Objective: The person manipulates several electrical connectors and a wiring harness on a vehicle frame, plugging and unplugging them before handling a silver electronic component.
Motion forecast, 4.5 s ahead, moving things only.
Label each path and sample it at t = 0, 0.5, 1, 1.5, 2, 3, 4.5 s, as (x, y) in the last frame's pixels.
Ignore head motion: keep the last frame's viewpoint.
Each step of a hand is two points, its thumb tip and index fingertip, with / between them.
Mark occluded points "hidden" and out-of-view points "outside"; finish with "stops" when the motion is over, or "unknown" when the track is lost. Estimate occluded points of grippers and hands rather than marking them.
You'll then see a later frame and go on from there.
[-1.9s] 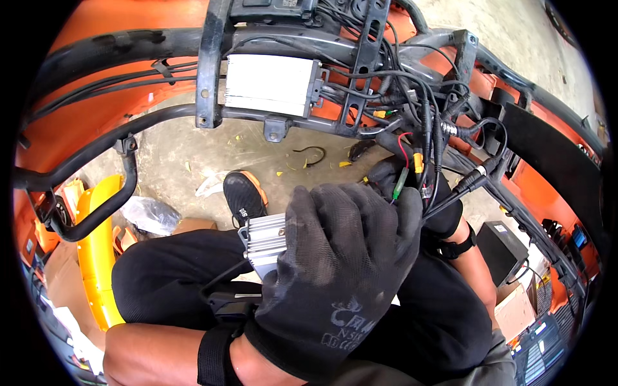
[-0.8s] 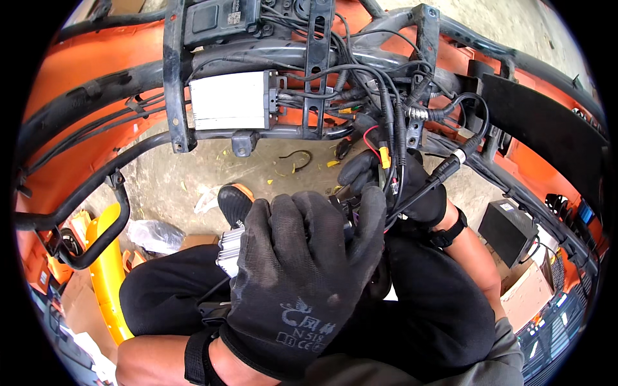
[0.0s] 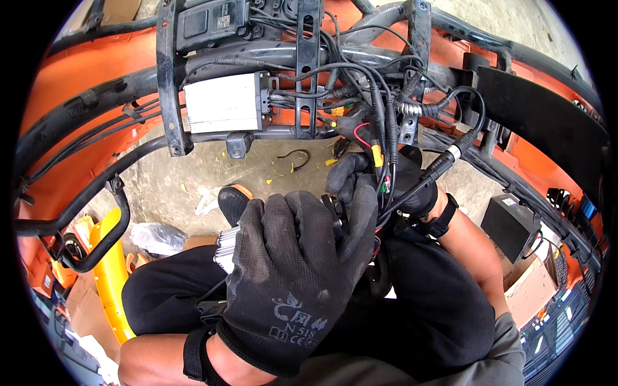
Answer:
silver finned controller box: (234, 248) (231, 248) (235, 246) (235, 245) (234, 245) (232, 243) (216, 217)
left hand: (345, 243)/(357, 186) (328, 244)/(358, 192) (347, 239)/(355, 185) (347, 239)/(355, 185) (347, 241)/(356, 185) (344, 238)/(355, 186) (329, 229)/(346, 176)
right hand: (363, 187)/(336, 128) (366, 188)/(329, 146) (363, 190)/(333, 133) (361, 185)/(335, 134) (363, 177)/(339, 141) (362, 177)/(337, 137) (365, 176)/(341, 147)

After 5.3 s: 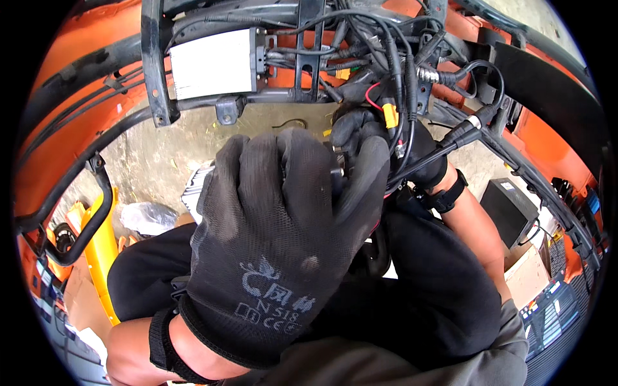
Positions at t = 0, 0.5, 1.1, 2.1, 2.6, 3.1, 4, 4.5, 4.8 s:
silver finned controller box: (208, 193) (213, 182) (206, 165) (209, 102) (216, 59) (216, 60) (203, 91) (188, 59) (203, 87)
black cable connector with white band: (462, 130) (461, 134) (457, 134) (427, 144) (390, 128) (374, 128) (371, 141) (425, 105) (447, 123)
wire bundle with yellow connector: (394, 118) (393, 121) (380, 122) (353, 120) (340, 98) (337, 95) (334, 112) (359, 84) (377, 106)
left hand: (299, 196)/(336, 153) (324, 209)/(365, 153) (321, 192)/(358, 134) (279, 153)/(312, 117) (228, 105)/(280, 77) (225, 121)/(275, 71) (270, 136)/(313, 101) (280, 105)/(356, 48) (325, 136)/(390, 76)
right hand: (365, 140)/(350, 116) (365, 139)/(348, 124) (363, 152)/(343, 111) (353, 147)/(342, 116) (363, 143)/(340, 99) (362, 150)/(339, 91) (360, 159)/(344, 103) (371, 165)/(336, 122) (364, 168)/(339, 135)

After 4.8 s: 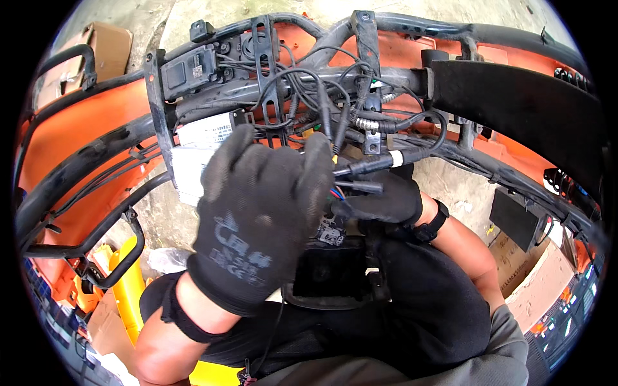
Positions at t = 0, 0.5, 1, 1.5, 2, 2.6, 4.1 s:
silver finned controller box: (198, 174) (237, 201) (241, 205) (253, 210) (265, 215) (264, 207) (271, 209)
black cable connector with white band: (384, 161) (394, 169) (403, 166) (405, 170) (407, 162) (398, 170) (390, 183)
wire bundle with yellow connector: (333, 157) (355, 167) (356, 163) (347, 166) (346, 153) (346, 157) (340, 168)
left hand: (286, 193)/(323, 139) (322, 213)/(341, 160) (331, 212)/(334, 157) (310, 245)/(293, 165) (253, 232)/(247, 164) (250, 205)/(261, 160) (252, 220)/(261, 168)
right hand: (337, 208)/(318, 183) (318, 234)/(293, 205) (303, 237)/(276, 200) (302, 234)/(275, 188) (296, 218)/(275, 150) (319, 196)/(298, 125) (311, 200)/(291, 144)

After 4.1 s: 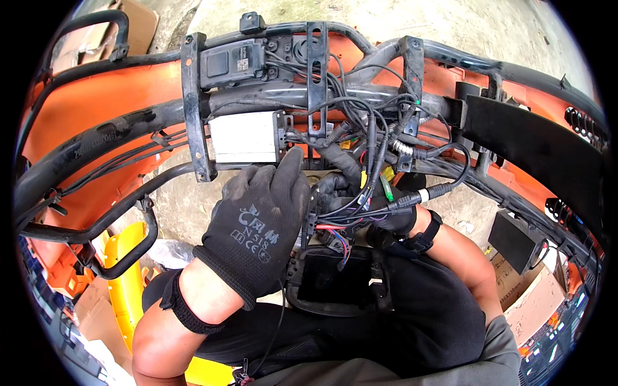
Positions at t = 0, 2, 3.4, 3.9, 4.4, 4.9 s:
silver finned controller box: (305, 214) hidden (270, 189) stops
black cable with round plug: hidden (324, 128) (283, 113) (275, 114) (293, 137) (303, 160)
black cable connector with white band: (413, 199) (379, 196) stops
wire bundle with yellow connector: (368, 180) (357, 178) (353, 177) (350, 177) stops
left hand: (280, 223)/(295, 172) (309, 149)/(319, 120) (290, 135)/(289, 119) (280, 132)/(284, 119) (295, 152)/(302, 137) (300, 179)/(315, 153)
right hand: (340, 208)/(320, 152) (350, 212)/(320, 174) (359, 212)/(334, 174) (370, 202)/(352, 171) (370, 199)/(351, 173) (369, 197)/(348, 178)

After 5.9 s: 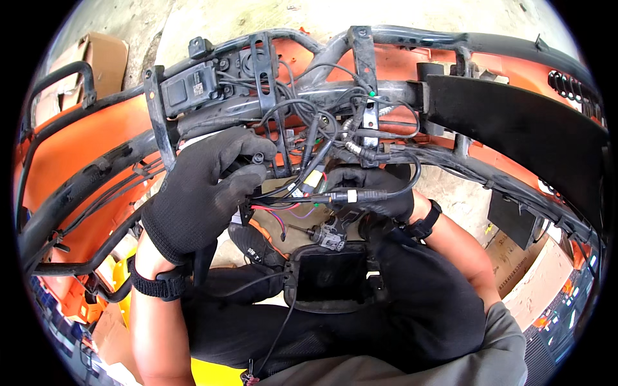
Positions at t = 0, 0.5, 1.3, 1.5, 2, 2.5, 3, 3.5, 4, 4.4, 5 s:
black cable with round plug: (258, 158) (256, 154) (229, 121) (228, 122) (232, 118) (224, 118) (227, 122) (246, 139) (257, 152) (267, 148) hidden
left hand: (258, 178)/(267, 157) (258, 173)/(267, 154) (235, 142)/(249, 117) (232, 140)/(247, 116) (233, 139)/(249, 115) (227, 135)/(238, 113) (231, 138)/(241, 118) (250, 163)/(257, 115) (264, 173)/(273, 114) (263, 168)/(277, 132) (257, 178)/(274, 145)
right hand: (340, 199)/(322, 193) (384, 228)/(372, 214) (403, 239)/(386, 220) (409, 236)/(393, 217) (384, 260)/(364, 240) (388, 263)/(367, 238) (422, 198)/(411, 178) (407, 157)/(399, 116) (395, 130)/(395, 74) (391, 128)/(384, 76) (416, 173)/(401, 142)

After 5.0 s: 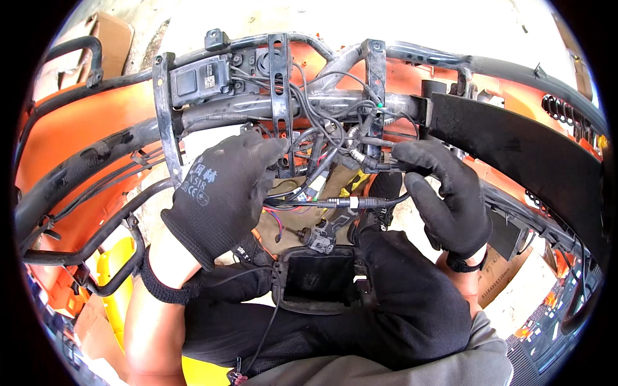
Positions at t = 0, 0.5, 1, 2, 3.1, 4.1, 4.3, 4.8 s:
black cable with round plug: hidden hidden (238, 122) (234, 165) (224, 138) (292, 139) (275, 133) (294, 136)
left hand: (263, 176)/(283, 145) (267, 189)/(296, 145) (244, 140)/(252, 118) (249, 177)/(247, 161) (224, 148)/(223, 134) (286, 157)/(285, 137) (258, 160)/(264, 145) (281, 170)/(301, 138)
right hand: (416, 182)/(405, 152) (402, 178)/(395, 146) (395, 178)/(387, 147) (396, 180)/(385, 148) (390, 178)/(380, 147) (386, 184)/(378, 154) (389, 186)/(380, 155) (382, 191)/(370, 161)

